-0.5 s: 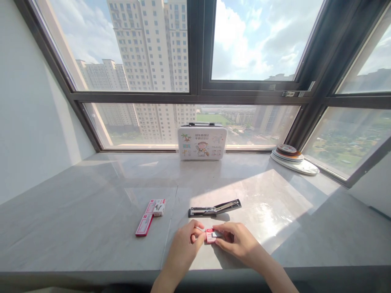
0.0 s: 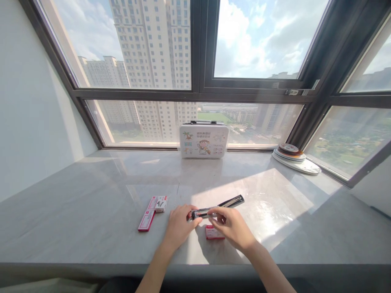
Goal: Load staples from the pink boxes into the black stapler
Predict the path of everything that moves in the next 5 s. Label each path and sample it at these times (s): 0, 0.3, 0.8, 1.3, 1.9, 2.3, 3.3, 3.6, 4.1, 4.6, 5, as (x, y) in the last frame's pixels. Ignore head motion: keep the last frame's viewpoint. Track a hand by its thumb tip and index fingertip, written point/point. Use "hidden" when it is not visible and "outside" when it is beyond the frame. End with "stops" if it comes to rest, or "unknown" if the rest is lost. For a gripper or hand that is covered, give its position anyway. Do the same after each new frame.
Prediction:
black stapler: (215, 209) (215, 212) (215, 212) (210, 213) (223, 212) (219, 221) (213, 221) stops
pink staple box: (214, 233) (214, 233) (214, 233) (214, 233) (215, 234) (201, 227) (204, 235) stops
pink staple box: (146, 221) (146, 221) (146, 221) (146, 221) (146, 221) (146, 221) (181, 234) (206, 227) stops
pink staple box: (153, 203) (153, 203) (153, 203) (153, 203) (153, 203) (153, 203) (153, 203) (153, 203) (152, 204) (180, 231) (206, 223)
left hand: (198, 219)/(198, 213) (196, 222)/(199, 217) (199, 222)/(198, 216) (199, 222)/(200, 217) (204, 238)/(224, 231) (194, 237)/(200, 217) (180, 245)/(180, 223) (203, 242)/(204, 220) (148, 210)/(153, 203) (178, 240)/(176, 222) (205, 234)/(203, 209)
right hand: (213, 221)/(209, 219) (206, 215)/(203, 214) (220, 218)/(220, 222) (210, 209)/(215, 209) (220, 208)/(227, 210) (219, 214)/(221, 219) (215, 219)/(215, 216) (215, 219)/(215, 217) (215, 219)/(215, 220) (214, 219)/(214, 220) (216, 218)/(216, 217)

